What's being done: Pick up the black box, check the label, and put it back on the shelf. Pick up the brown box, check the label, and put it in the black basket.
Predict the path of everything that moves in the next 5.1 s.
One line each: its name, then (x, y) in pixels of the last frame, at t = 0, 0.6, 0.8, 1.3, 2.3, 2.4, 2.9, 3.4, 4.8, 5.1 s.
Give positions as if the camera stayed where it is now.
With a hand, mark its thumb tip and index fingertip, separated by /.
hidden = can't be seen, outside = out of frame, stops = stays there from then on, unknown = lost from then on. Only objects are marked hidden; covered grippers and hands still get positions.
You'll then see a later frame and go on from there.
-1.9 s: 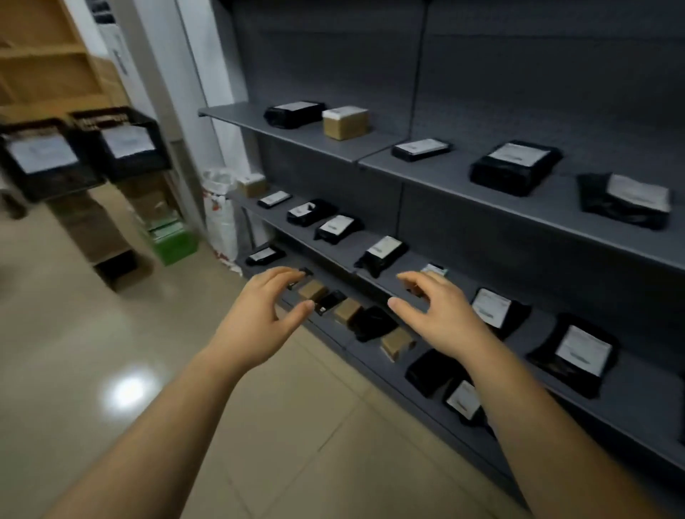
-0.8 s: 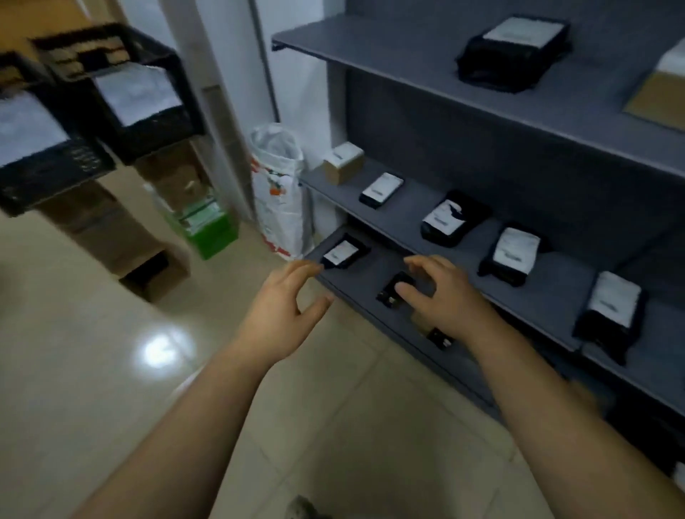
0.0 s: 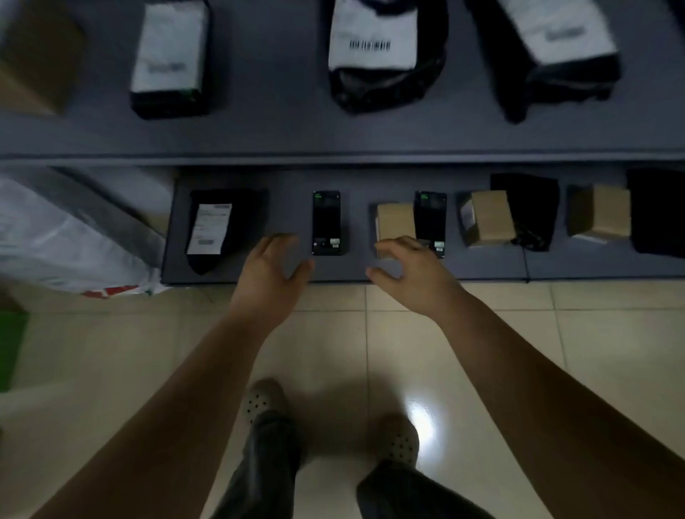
slim black box with green marks: (326, 223) (326, 222) (325, 224) (329, 225) (333, 205) (336, 204) (330, 207) (318, 231) stops
small brown cardboard box with label: (395, 223) (395, 223) (395, 223) (395, 223) (395, 223) (395, 223) (395, 223) (395, 223) (383, 231) (387, 237)
left hand: (308, 260)/(294, 234) (323, 253)/(314, 230) (322, 256)/(312, 229) (325, 260)/(322, 240) (308, 230)/(303, 213) (299, 226)/(292, 208) (306, 237)/(300, 219) (292, 246)/(285, 230) (375, 250)/(369, 223) (383, 255)/(385, 231)
right hand: (367, 271)/(375, 246) (333, 242)/(338, 224) (331, 240)/(336, 229) (326, 244)/(328, 238) (343, 235)/(341, 225) (344, 234)/(342, 225) (341, 239)/(338, 228) (328, 250)/(328, 245) (391, 238)/(393, 223) (399, 234)/(398, 236)

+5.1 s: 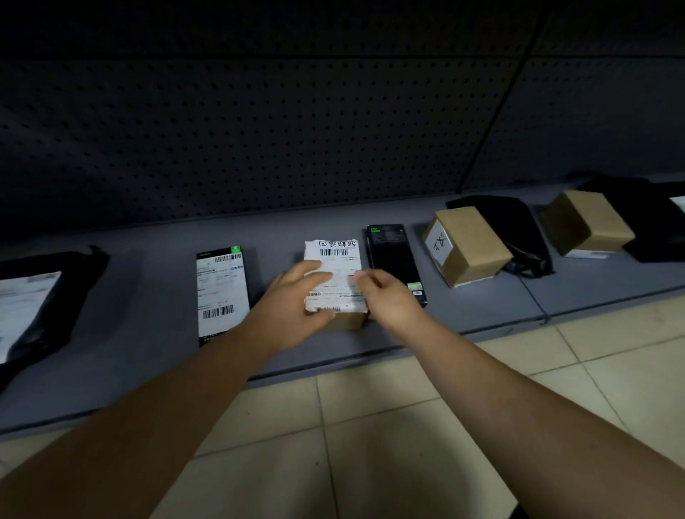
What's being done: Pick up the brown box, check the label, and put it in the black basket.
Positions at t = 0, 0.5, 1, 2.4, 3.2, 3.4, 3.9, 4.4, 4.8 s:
small brown cardboard box with label: (335, 284) (332, 280) (327, 275) (355, 281) hidden hidden hidden hidden hidden
left hand: (333, 311)/(329, 273) (313, 278)/(300, 256) (312, 288)/(298, 261) (270, 296)/(266, 264) unknown
right hand: (352, 274)/(352, 280) (338, 305)/(357, 268) (348, 281)/(353, 289) (382, 314)/(372, 316) unknown

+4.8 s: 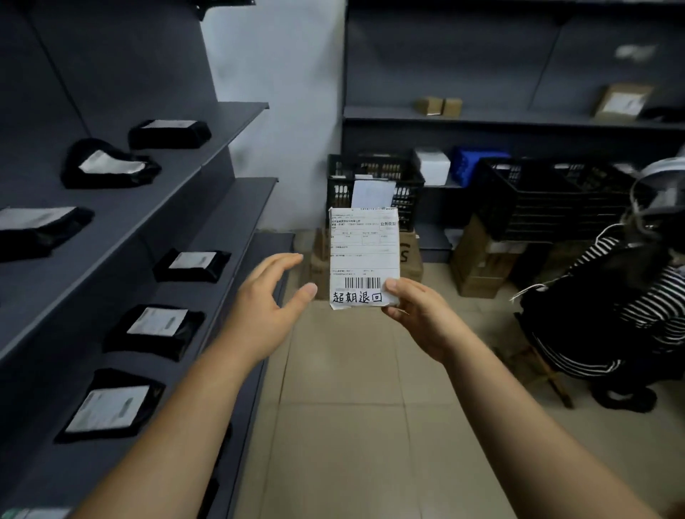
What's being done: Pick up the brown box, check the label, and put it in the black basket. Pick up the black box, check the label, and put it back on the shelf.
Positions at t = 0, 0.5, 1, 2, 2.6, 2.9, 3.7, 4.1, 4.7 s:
small brown cardboard box with label: (364, 258) (387, 176) (375, 155) (358, 162) (338, 168) (337, 144) hidden hidden hidden
left hand: (313, 284)/(305, 259) (355, 187)/(354, 173) (353, 158)/(352, 151) (345, 157)/(342, 156) (326, 160)/(323, 160) (319, 142)/(314, 140) (289, 301)/(265, 309) outside outside
right hand: (384, 288)/(372, 286) (395, 190)/(389, 197) (382, 160)/(378, 169) (364, 164)/(362, 168) (346, 164)/(348, 171) (339, 141)/(338, 140) (273, 267)/(252, 271) outside outside

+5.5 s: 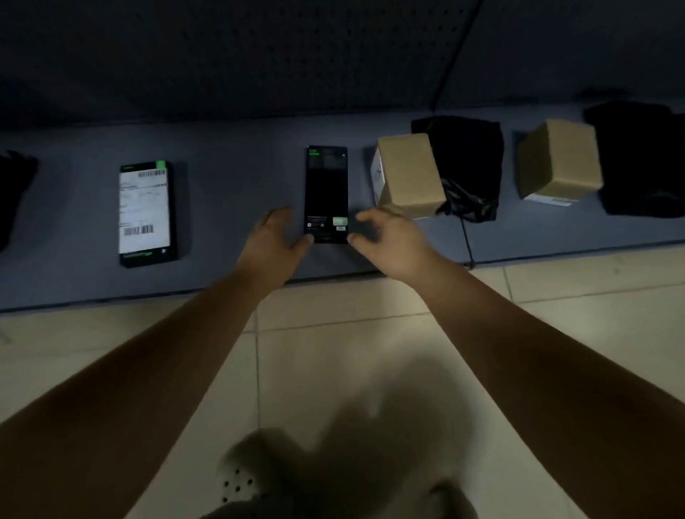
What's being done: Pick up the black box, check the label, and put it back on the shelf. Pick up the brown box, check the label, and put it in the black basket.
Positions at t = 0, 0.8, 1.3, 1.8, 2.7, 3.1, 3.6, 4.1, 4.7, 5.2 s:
slim black box with green marks: (326, 195) (329, 194) (336, 199) (315, 150) (295, 174) (300, 196) stops
small brown cardboard box with label: (408, 175) (408, 175) (408, 175) (408, 175) (408, 175) (408, 175) (408, 178) (391, 203) (400, 203) (394, 204)
left hand: (307, 237)/(289, 212) (324, 242)/(317, 212) (322, 234)/(319, 211) (302, 220)/(296, 180) (265, 230)/(256, 206) (277, 235)/(267, 212) (403, 218)/(392, 186) (386, 238)/(384, 185) (383, 219)/(387, 184) (378, 202)/(370, 175)
right hand: (349, 238)/(357, 219) (324, 212)/(331, 210) (354, 226)/(348, 223) (338, 208)/(345, 185) (316, 217)/(320, 201) (315, 219)/(325, 213) (425, 196)/(431, 180) (430, 184)/(428, 189) (425, 204)/(427, 202) (400, 240)/(416, 196)

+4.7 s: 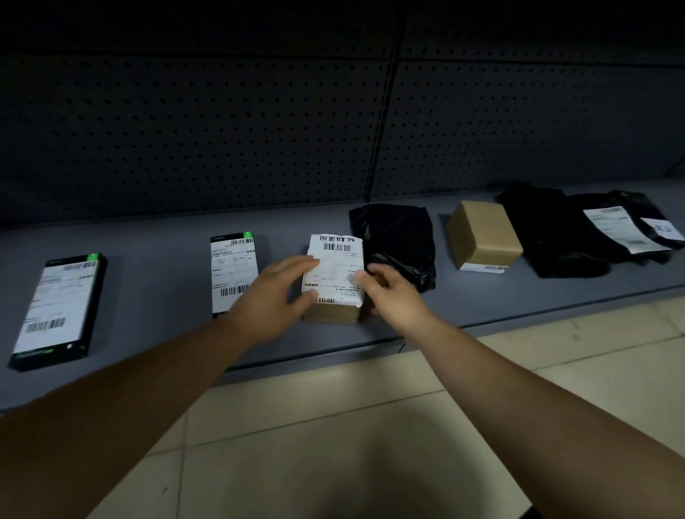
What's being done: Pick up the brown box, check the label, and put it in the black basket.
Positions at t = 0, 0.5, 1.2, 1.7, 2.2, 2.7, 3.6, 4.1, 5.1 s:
small brown cardboard box with label: (334, 276) (329, 278) (325, 270) (324, 251) (322, 230) (332, 251) hidden hidden hidden
left hand: (314, 290)/(316, 257) (308, 274)/(302, 251) (308, 275)/(293, 257) (300, 276)/(302, 262) (273, 274)/(268, 242) (271, 276)/(265, 250) unknown
right hand: (355, 273)/(359, 272) (333, 310)/(347, 267) (346, 278)/(348, 285) (344, 275)/(347, 260) (345, 259)/(334, 253) (352, 279)/(347, 277) unknown

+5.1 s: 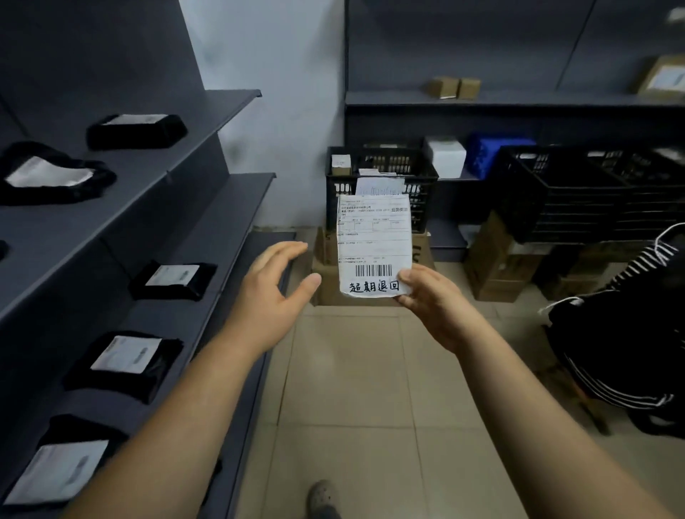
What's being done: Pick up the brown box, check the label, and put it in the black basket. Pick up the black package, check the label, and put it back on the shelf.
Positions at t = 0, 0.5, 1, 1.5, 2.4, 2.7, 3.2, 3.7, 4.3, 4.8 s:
small brown cardboard box with label: (375, 245) (378, 161) (379, 134) (367, 146) (339, 179) (339, 179) hidden hidden hidden hidden
left hand: (316, 275)/(310, 246) (343, 168)/(343, 155) (356, 134)/(354, 127) (347, 140)/(346, 136) (329, 147)/(325, 144) (315, 129)/(306, 126) (301, 217)/(276, 217) outside outside outside
right hand: (397, 280)/(384, 271) (387, 171)/(384, 175) (387, 137)/(384, 147) (371, 144)/(373, 155) (351, 154)/(353, 157) (331, 127)/(326, 124) (290, 203)/(270, 203) outside outside outside

